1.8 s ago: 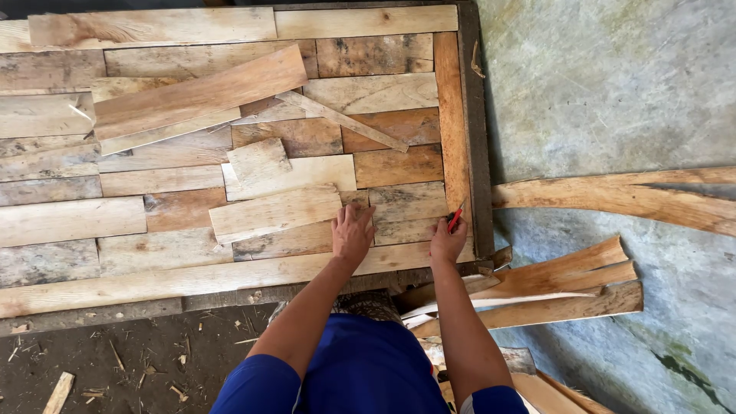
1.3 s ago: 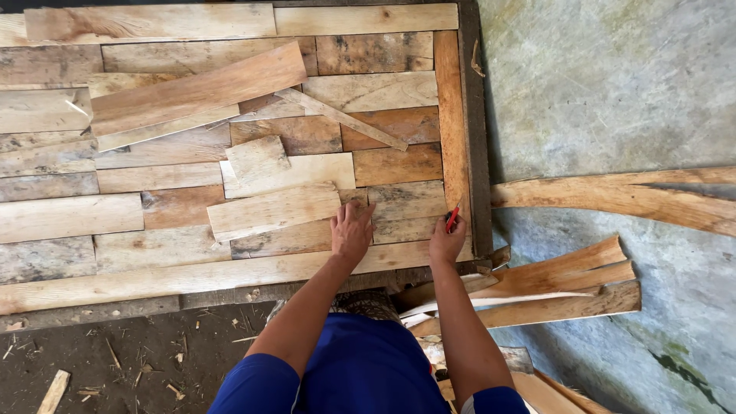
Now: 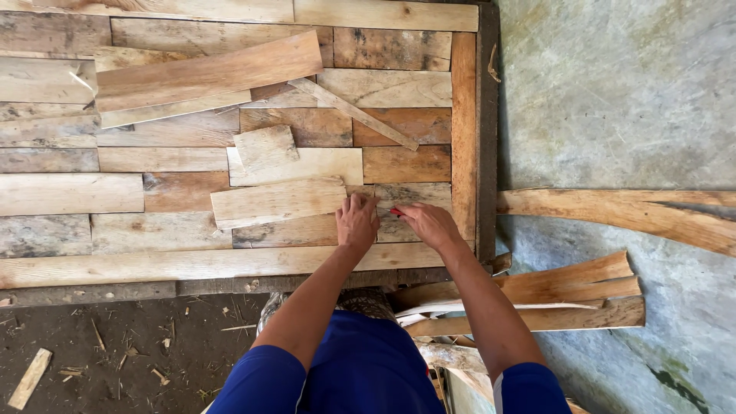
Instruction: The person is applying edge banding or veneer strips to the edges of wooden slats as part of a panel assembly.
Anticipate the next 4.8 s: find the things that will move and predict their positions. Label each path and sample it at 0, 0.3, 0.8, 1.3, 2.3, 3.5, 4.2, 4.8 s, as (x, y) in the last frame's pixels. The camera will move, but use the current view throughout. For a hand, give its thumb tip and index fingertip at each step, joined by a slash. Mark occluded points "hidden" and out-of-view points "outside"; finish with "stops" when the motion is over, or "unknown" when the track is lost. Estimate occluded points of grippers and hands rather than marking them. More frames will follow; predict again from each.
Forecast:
red utility knife: (398, 213) (397, 212) (398, 211) (402, 213) (319, 167) (279, 141) (279, 145) (278, 148)
grey mottled veneer piece: (412, 201) (412, 201) (412, 200) (414, 201) (325, 165) (287, 146) stops
left hand: (378, 221)/(377, 197) (378, 220)/(377, 197) (379, 220)/(378, 196) (381, 222)/(378, 199) (302, 155)/(295, 147) (278, 156)/(273, 134) stops
right hand: (400, 220)/(396, 207) (400, 219)/(396, 207) (401, 218)/(395, 207) (406, 220)/(399, 210) (319, 176)/(321, 157) (279, 152)/(283, 126) (282, 155)/(283, 128) (283, 158)/(282, 129)

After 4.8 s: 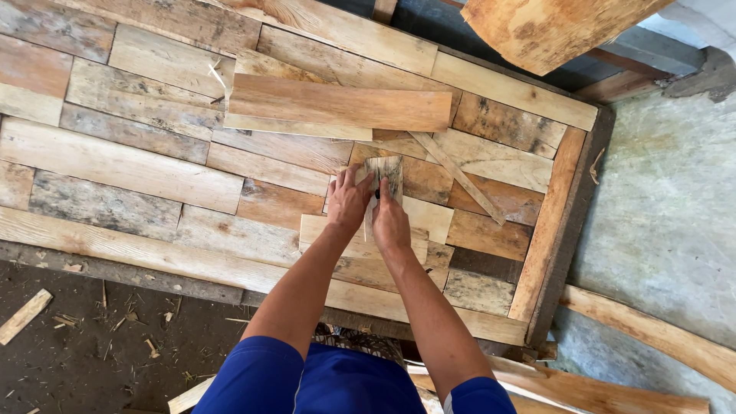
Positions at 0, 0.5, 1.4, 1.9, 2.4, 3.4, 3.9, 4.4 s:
red utility knife: (378, 193) (379, 198) (378, 206) (378, 211) (379, 216) (378, 229) (380, 233) (380, 243)
right hand: (380, 205)/(388, 177) (379, 210)/(389, 183) (377, 219)/(388, 191) (376, 223)/(389, 197) (377, 228)/(389, 201) (376, 240)/(389, 214) (376, 248)/(390, 219) (376, 255)/(390, 227)

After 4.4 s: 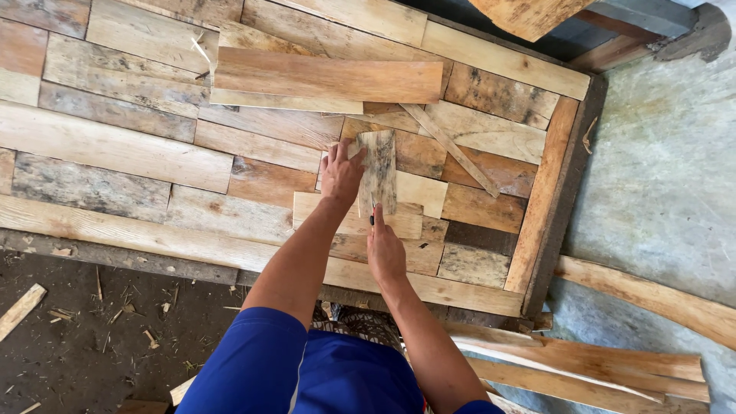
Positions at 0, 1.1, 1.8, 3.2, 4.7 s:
red utility knife: (373, 220) (373, 239) (407, 205) (407, 201) (512, 249)
grey mottled veneer piece: (377, 173) (376, 172) (379, 171) (388, 190) (467, 234)
short narrow veneer offcut: hidden hidden hidden (355, 185) (380, 189)
left hand: (365, 169)/(365, 149) (363, 169)/(365, 148) (359, 168)/(352, 150) (354, 176)/(356, 177) (436, 228)/(431, 222)
right hand: (369, 233)/(382, 204) (369, 254)/(382, 225) (399, 210)/(406, 204) (389, 199)/(395, 201) (496, 248)/(497, 248)

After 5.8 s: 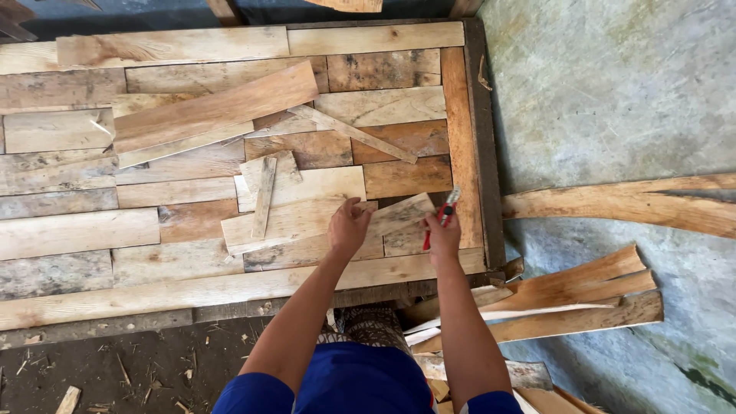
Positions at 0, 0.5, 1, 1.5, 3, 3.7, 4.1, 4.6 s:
red utility knife: (445, 215) (464, 217) (461, 216) (464, 216) (478, 205) (471, 202) stops
grey mottled veneer piece: (400, 215) (412, 208) (409, 209) (409, 208) (419, 208) (414, 220) (404, 209) (408, 209)
left hand: (371, 211)/(357, 199) (371, 228)/(372, 211) (371, 234)/(376, 218) (371, 233)/(376, 217) (370, 209)/(368, 204) (383, 218)/(380, 216) (371, 213)/(368, 208) (374, 217)/(367, 203)
right hand: (427, 213)/(435, 209) (447, 213)/(457, 211) (446, 215)/(454, 211) (447, 217)/(454, 212) (463, 201)/(475, 196) (456, 201)/(464, 196) (455, 203)/(462, 197) (450, 206)/(456, 204)

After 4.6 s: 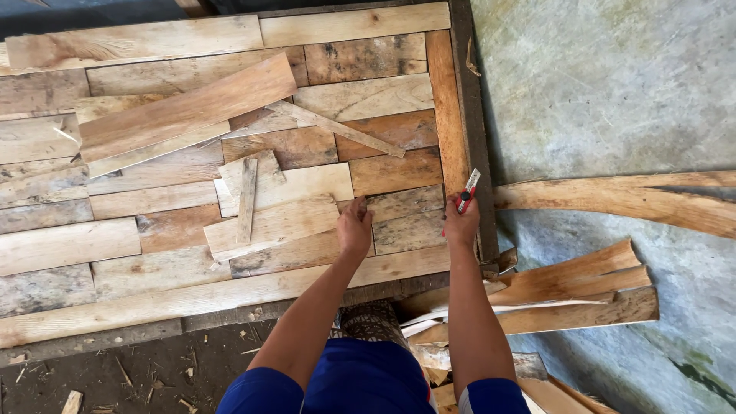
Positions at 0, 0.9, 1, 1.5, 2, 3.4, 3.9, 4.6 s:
red utility knife: (466, 195) (464, 193) (463, 195) (461, 195) (474, 198) (454, 196) (369, 214) (351, 209)
left hand: (371, 213)/(363, 198) (373, 220)/(368, 201) (372, 219)/(368, 201) (369, 218)/(368, 203) (370, 218)/(369, 203) (335, 222)/(339, 215) (275, 241)/(263, 229) (220, 245)/(205, 235)
right hand: (449, 198)/(454, 196) (448, 200)/(454, 194) (447, 200)/(454, 194) (447, 202)/(454, 192) (456, 200)/(462, 197) (439, 202)/(444, 195) (361, 223)/(365, 216) (338, 215)/(344, 209)

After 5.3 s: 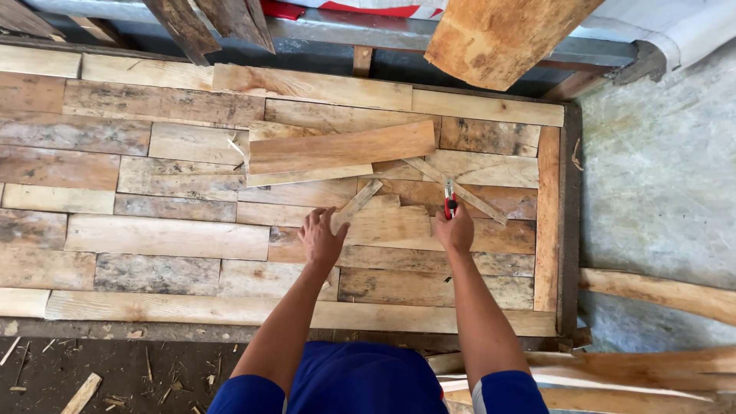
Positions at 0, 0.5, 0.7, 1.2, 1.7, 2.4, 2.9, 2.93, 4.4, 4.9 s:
red utility knife: (450, 202) (451, 187) (451, 187) (453, 188) (404, 204) (370, 206) (368, 201) (368, 200) (344, 132) (346, 131)
wide pale veneer strip: (377, 225) (379, 226) (379, 226) (377, 227) (381, 231) (382, 233) (383, 233) (382, 233) (349, 164) (350, 164)
long thin veneer strip: (455, 189) (455, 190) (455, 191) (455, 192) (412, 208) hidden hidden hidden hidden hidden
left hand: (348, 225)/(333, 207) (354, 222)/(345, 203) (353, 221)/(348, 205) (358, 228)/(357, 209) (330, 217)/(328, 207) (356, 247)/(353, 237) (357, 247)/(354, 237) (358, 247)/(354, 237) (342, 176)/(339, 180) (343, 178)/(340, 181)
right hand: (440, 211)/(450, 210) (446, 196)/(456, 186) (448, 196)/(456, 188) (451, 196)/(459, 188) (403, 216)/(412, 205) (372, 223)/(374, 198) (372, 221)/(379, 202) (372, 221)/(379, 203) (344, 160)/(352, 132) (345, 161)/(355, 132)

